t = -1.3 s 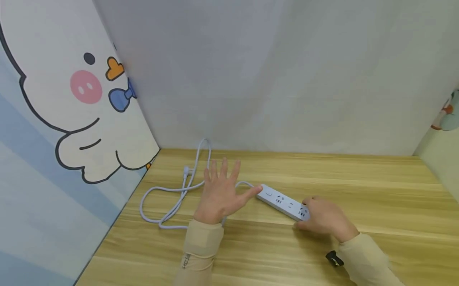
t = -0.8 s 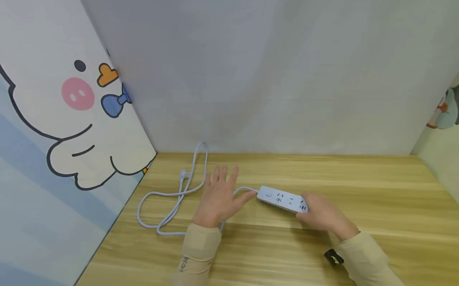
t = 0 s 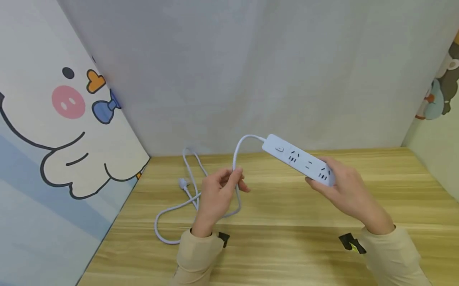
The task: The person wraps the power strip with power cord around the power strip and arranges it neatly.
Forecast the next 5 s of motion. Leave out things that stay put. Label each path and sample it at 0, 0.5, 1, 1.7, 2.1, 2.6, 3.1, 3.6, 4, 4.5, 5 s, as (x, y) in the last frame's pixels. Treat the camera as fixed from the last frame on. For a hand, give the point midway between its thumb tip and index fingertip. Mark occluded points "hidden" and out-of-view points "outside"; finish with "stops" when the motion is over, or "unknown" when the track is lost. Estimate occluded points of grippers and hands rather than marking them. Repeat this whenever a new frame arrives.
white power strip with cord: (299, 160) (302, 147) (312, 139) (305, 221) (302, 211) (300, 172) (324, 141) (325, 141) (318, 174) (292, 230) (289, 175)
left hand: (242, 173) (272, 177) (292, 201) (268, 201) (266, 189) (274, 185) (282, 198) (269, 195) (252, 188) (255, 185) (269, 183)
right hand: (302, 170) (301, 161) (308, 157) (315, 213) (310, 213) (304, 180) (322, 156) (326, 155) (327, 180) (302, 224) (292, 183)

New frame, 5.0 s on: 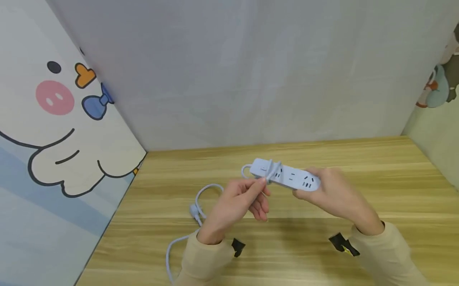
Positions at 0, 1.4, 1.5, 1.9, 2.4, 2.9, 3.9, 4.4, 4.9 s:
white power strip with cord: (285, 176) (317, 162) (311, 182) (281, 245) (278, 190) (312, 147) (312, 165) (309, 240) (278, 243)
left hand: (262, 185) (250, 193) (248, 195) (243, 193) (255, 188) (267, 203) (251, 184) (230, 172) (239, 167)
right hand: (288, 184) (321, 176) (317, 188) (293, 235) (284, 196) (312, 160) (319, 184) (316, 233) (288, 241)

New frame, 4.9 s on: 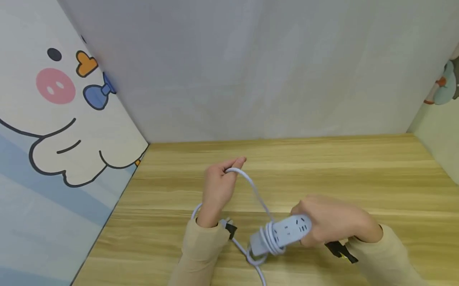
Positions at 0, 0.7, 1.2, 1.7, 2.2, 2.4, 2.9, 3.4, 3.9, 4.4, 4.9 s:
white power strip with cord: (281, 234) (309, 144) (332, 126) (337, 128) (305, 242) (292, 224) (292, 173) (300, 153) (333, 129) (300, 199) (279, 204)
left hand: (242, 159) (284, 189) (280, 190) (253, 187) (253, 193) (255, 185) (271, 179) (276, 184) (269, 189) (248, 185) (260, 176)
right hand: (292, 232) (308, 157) (324, 145) (337, 155) (314, 229) (302, 220) (291, 180) (300, 164) (334, 147) (312, 199) (284, 208)

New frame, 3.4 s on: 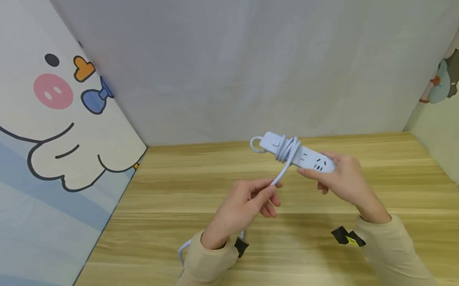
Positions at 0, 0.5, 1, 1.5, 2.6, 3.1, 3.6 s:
white power strip with cord: (298, 153) (330, 129) (298, 199) (277, 205) (309, 135) (289, 215) (273, 212)
left hand: (274, 185) (267, 190) (246, 186) (258, 178) (264, 204) (252, 187) (243, 178)
right hand: (298, 165) (330, 147) (310, 199) (282, 209) (311, 154) (299, 208) (276, 214)

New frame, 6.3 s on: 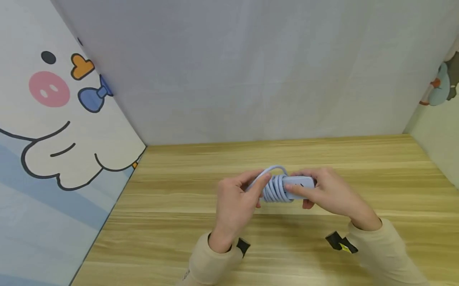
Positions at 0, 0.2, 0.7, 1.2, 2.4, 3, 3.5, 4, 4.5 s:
white power strip with cord: (280, 188) (284, 174) (288, 164) (289, 158) (276, 180) (270, 202) (269, 217) (272, 222) (274, 216)
left hand: (264, 172) (271, 177) (272, 200) (271, 206) (258, 194) (240, 180) (252, 192) (255, 199) (251, 193)
right hand: (280, 182) (284, 171) (292, 161) (294, 159) (288, 175) (277, 190) (274, 202) (279, 210) (282, 205)

